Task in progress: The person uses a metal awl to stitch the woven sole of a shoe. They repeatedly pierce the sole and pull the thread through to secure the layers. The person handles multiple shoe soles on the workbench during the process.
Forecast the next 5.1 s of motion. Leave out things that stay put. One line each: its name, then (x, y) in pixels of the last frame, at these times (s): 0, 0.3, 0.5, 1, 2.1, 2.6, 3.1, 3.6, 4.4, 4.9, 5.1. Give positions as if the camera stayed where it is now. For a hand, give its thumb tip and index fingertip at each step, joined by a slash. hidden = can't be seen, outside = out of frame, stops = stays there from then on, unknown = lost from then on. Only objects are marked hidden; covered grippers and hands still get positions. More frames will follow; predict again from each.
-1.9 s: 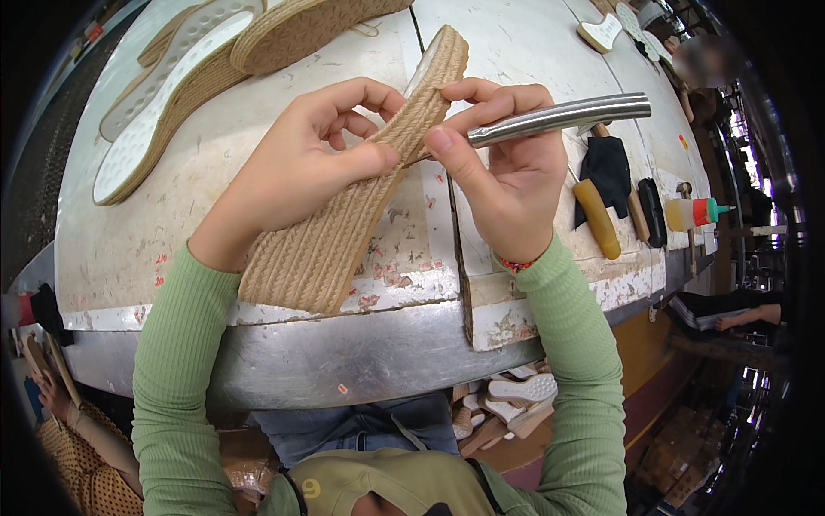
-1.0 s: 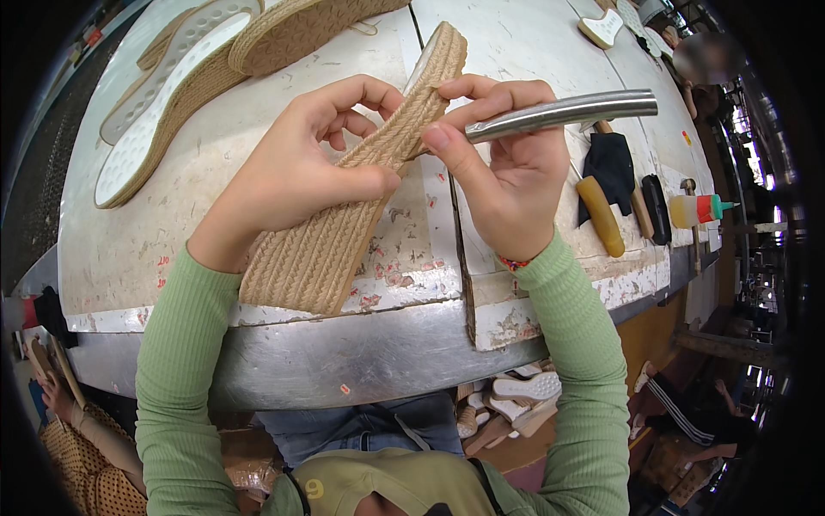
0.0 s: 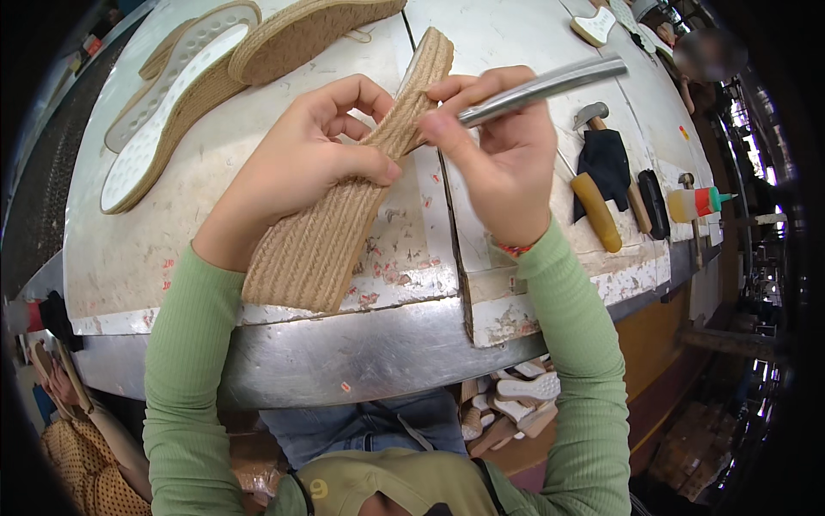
woven jute wedge sole: (357, 196) (358, 193) (368, 168) (356, 199) (356, 197) (355, 195) (356, 194) (355, 197) (354, 200) (351, 199) (360, 181)
steel-handled awl: (522, 95) (533, 92) (547, 94) (542, 105) (504, 105) (516, 100) (513, 208) (525, 134) (547, 112) (567, 98) (567, 94)
left hand: (393, 167)/(392, 124) (397, 172)/(393, 127) (398, 194)/(392, 125) (398, 177)/(397, 123) (379, 161)/(392, 123) (376, 167)/(386, 124) (380, 161)/(391, 122) (382, 164)/(393, 122) (392, 173)/(392, 122) (393, 166)/(387, 129) (383, 111)/(388, 120)
right hand: (429, 120)/(469, 85) (460, 104)/(494, 81) (496, 91)/(516, 78) (461, 115)/(499, 91) (394, 140)/(418, 110) (406, 133)/(442, 95) (399, 159)/(423, 148) (415, 144)/(447, 122) (466, 104)/(504, 89) (511, 80)/(537, 79) (517, 77)/(536, 78)

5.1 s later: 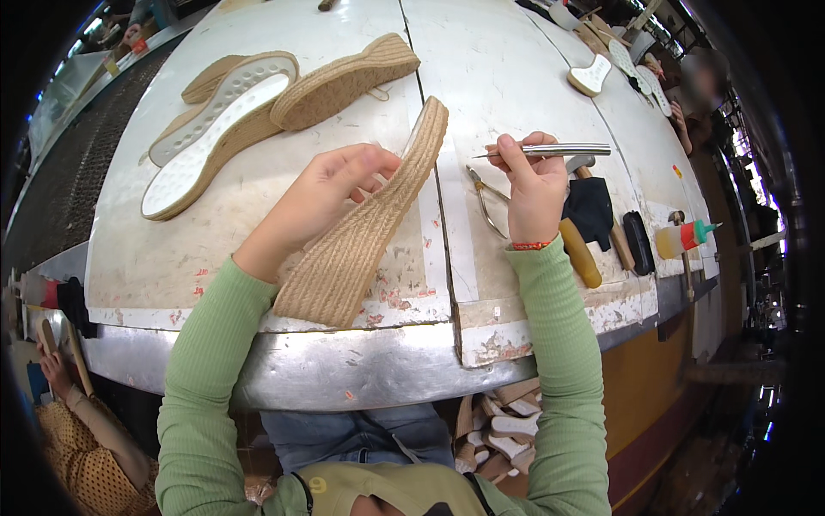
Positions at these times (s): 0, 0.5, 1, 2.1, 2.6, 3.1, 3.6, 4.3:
woven jute wedge sole: (374, 222) (375, 214) (363, 255) (371, 255) (377, 239) (349, 243) (349, 243) (199, 198)
steel-handled awl: (547, 150) (547, 147) (539, 175) (517, 160) (550, 156) (560, 153) (563, 154) (566, 158)
left hand: (395, 167)/(398, 174) (372, 295)/(356, 168) (406, 229)/(411, 182) (419, 213)/(416, 204) (420, 201)/(410, 192) (257, 208)/(246, 171) (313, 334)/(226, 244) (261, 292)/(132, 109)
right hand: (504, 137)/(522, 137) (502, 139)/(522, 138) (464, 176)/(495, 159) (442, 177)/(472, 156) (508, 145)/(527, 144) (524, 135)/(538, 138) (528, 139)/(543, 139) (531, 146)/(543, 148)

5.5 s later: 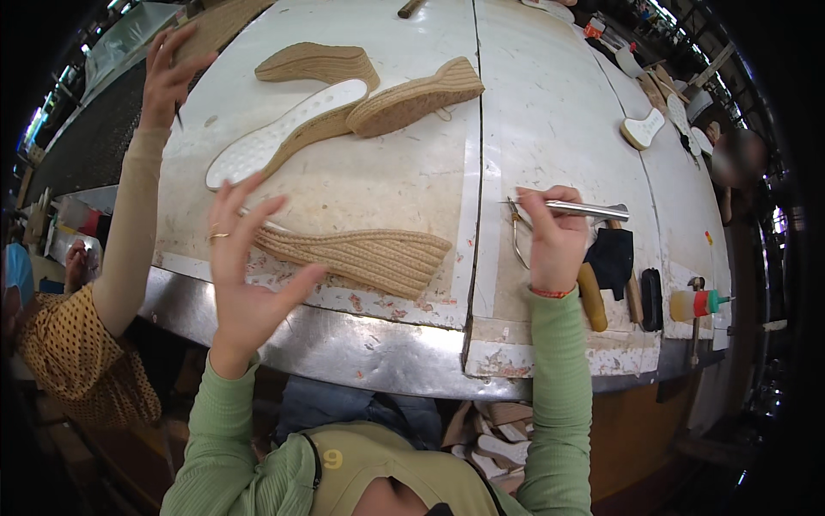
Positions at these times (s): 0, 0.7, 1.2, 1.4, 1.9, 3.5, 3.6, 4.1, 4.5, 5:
woven jute wedge sole: (346, 254) (393, 255) (399, 258) (398, 258) (398, 258) (387, 263) (387, 263) (387, 260) (376, 254) (355, 251)
steel-handled awl: (572, 208) (508, 241) (501, 239) (500, 233) (498, 239) (499, 226) (500, 227) (490, 224) (494, 217) (530, 204)
left hand: (314, 272)/(281, 202) (403, 279)/(404, 239) (407, 279)/(399, 240) (407, 279)/(400, 240) (405, 282)/(403, 240) (405, 285)/(399, 240) (404, 286)/(398, 241) (407, 282)/(399, 238) (406, 247)/(397, 242) (360, 199)/(364, 185)
right hand: (526, 194)/(540, 192) (441, 245)/(461, 234) (440, 242)/(459, 232) (443, 238)/(461, 229) (441, 241)/(459, 232) (436, 232)/(461, 218) (436, 233)/(460, 220) (432, 230)/(455, 219) (452, 216)/(466, 212) (495, 192)/(503, 192)

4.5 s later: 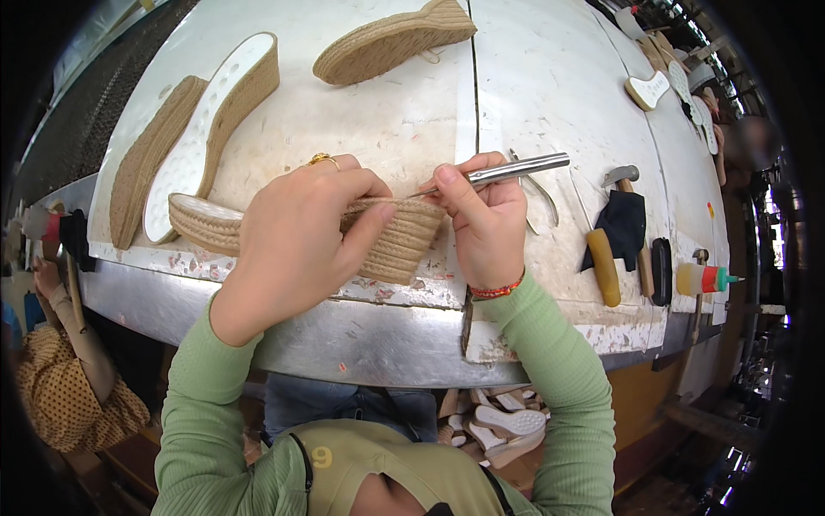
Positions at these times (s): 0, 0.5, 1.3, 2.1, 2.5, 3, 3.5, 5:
woven jute wedge sole: (351, 222) (325, 220) (325, 220) (353, 227) (339, 211) (329, 193) (358, 227) (341, 240)
steel-handled awl: (496, 172) (537, 157) (538, 160) (515, 123) (494, 102) (488, 96) (517, 124) (448, 180)
left hand: (385, 212)/(375, 206) (316, 154)/(323, 135) (258, 251)/(189, 194) (304, 228)/(270, 178) (267, 209)/(238, 150) (252, 171)/(237, 131) (310, 229)/(302, 205) (301, 236)/(305, 211)
right hand: (443, 171)/(460, 165) (495, 141)/(503, 142) (492, 146)/(502, 142) (428, 116)/(444, 101) (439, 105)/(445, 109) (437, 102)/(448, 107) (421, 119)/(440, 107) (338, 208)/(374, 179)

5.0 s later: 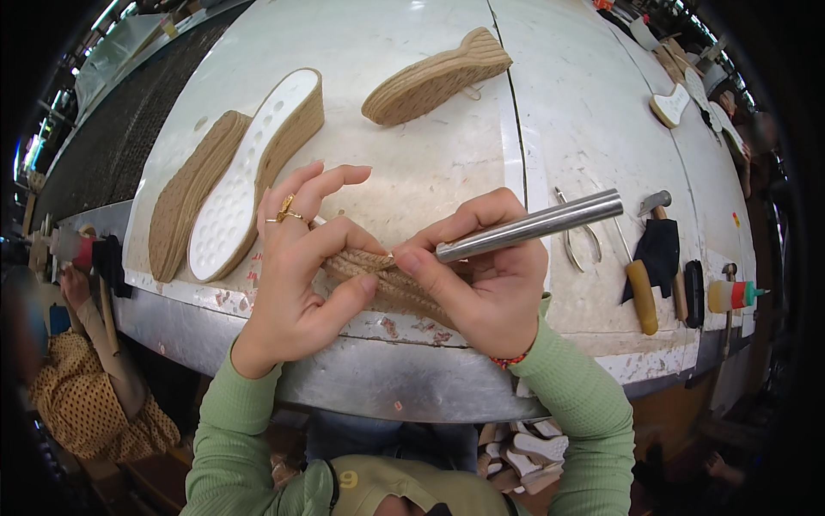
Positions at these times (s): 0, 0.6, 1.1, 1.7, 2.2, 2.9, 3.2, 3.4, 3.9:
steel-handled awl: (509, 233) (515, 242) (507, 280) (506, 259) (512, 242) (511, 242) (508, 250) (505, 230) (507, 228)
right hand: (404, 260)/(438, 233) (406, 264)/(445, 239) (399, 274)/(428, 253) (401, 266)/(434, 247) (403, 262)/(438, 242) (401, 262)/(438, 236) (402, 267)/(443, 239) (403, 253)/(443, 227) (407, 250)/(443, 225)

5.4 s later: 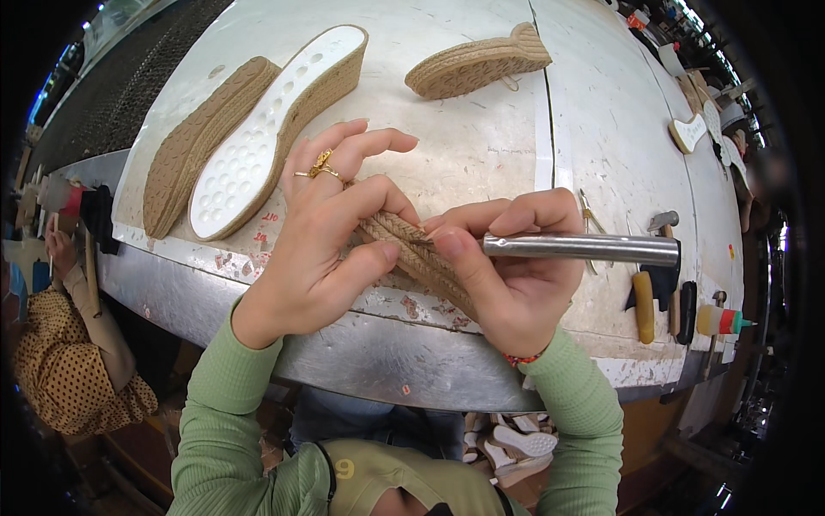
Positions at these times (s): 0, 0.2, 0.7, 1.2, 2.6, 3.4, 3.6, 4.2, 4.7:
woven jute wedge sole: (419, 261) (416, 261) (417, 260) (409, 257) (413, 255) (439, 266) (444, 271) (436, 270) (429, 267)
steel-handled awl: (557, 246) (552, 255) (551, 254) (537, 307) (546, 263) (554, 209) (557, 194) (560, 247) (546, 259)
left hand: (393, 260)/(388, 230) (389, 256)/(391, 230) (392, 247)/(397, 227) (390, 246)/(395, 227) (385, 245)/(393, 224) (409, 242)/(397, 229) (401, 229)/(397, 228) (398, 251)/(391, 227) (399, 251)/(388, 234)
right hand: (443, 241)/(494, 224) (438, 244)/(485, 229) (440, 237)/(496, 225) (431, 253)/(476, 249) (437, 239)/(485, 231) (470, 204)/(502, 186) (501, 186)/(513, 174) (462, 245)/(497, 227) (448, 248)/(484, 237)

